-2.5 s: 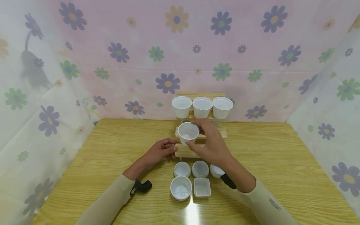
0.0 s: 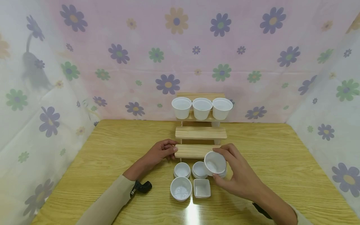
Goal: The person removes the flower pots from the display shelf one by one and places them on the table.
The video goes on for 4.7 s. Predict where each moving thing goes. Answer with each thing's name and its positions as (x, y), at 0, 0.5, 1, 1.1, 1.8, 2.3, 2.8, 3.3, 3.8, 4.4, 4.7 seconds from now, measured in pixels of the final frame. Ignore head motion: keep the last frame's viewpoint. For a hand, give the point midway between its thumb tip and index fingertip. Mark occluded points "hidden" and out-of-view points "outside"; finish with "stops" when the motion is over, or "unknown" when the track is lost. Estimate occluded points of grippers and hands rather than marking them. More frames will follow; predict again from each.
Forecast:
round white flower pot: (215, 163) (219, 170) (222, 175) (223, 176) (224, 185) stops
right hand: (209, 162) (213, 172) (216, 174) (217, 175) (217, 185) (216, 188) (216, 188) (215, 180) (217, 172) (220, 163) (220, 157)

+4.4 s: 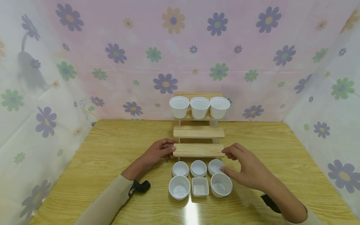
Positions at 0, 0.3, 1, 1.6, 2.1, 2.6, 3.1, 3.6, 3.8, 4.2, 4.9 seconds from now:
right hand: (218, 161) (218, 155) (219, 141) (222, 132) (223, 119) (223, 107) (219, 105) (217, 106) (216, 106) (217, 107) (219, 107)

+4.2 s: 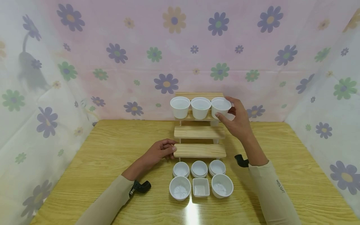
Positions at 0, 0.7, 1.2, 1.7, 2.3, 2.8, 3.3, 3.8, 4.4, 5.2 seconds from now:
white plastic rimmed flower pot: (221, 108) (223, 109) (224, 110) (226, 114) (229, 121) (232, 127) (235, 133) (237, 140) (237, 149) (238, 160)
right hand: (218, 107) (220, 107) (221, 108) (224, 112) (226, 120) (228, 126) (230, 132) (233, 138) (231, 147) (232, 159)

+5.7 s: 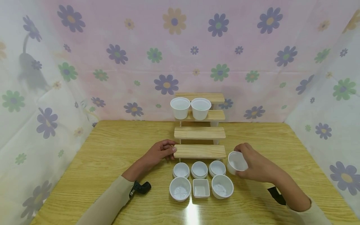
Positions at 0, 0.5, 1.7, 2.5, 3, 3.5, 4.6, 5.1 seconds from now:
right hand: (230, 162) (230, 163) (227, 158) (226, 140) (222, 131) (218, 124) (209, 110) (204, 107)

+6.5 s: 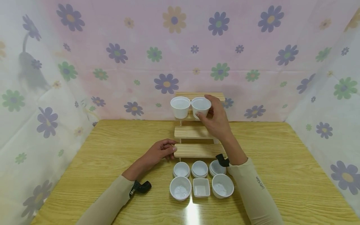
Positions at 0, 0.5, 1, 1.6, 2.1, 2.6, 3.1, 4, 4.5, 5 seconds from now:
white plastic rimmed flower pot: (201, 108) (201, 108) (203, 107) (206, 109) (209, 112) (213, 116) (218, 121) (226, 130) (231, 134) (234, 135)
right hand: (197, 105) (197, 105) (198, 105) (201, 107) (204, 110) (208, 115) (212, 119) (221, 129) (225, 132) (229, 134)

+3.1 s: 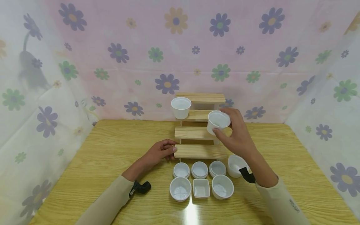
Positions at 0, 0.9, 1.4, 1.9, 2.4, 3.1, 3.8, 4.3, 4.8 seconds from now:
white plastic rimmed flower pot: (218, 122) (227, 131) (231, 135) (235, 136) (238, 140) (249, 144) (256, 152) (258, 159) (259, 164)
right hand: (213, 120) (221, 130) (226, 133) (229, 135) (231, 137) (242, 142) (250, 152) (253, 160) (254, 166)

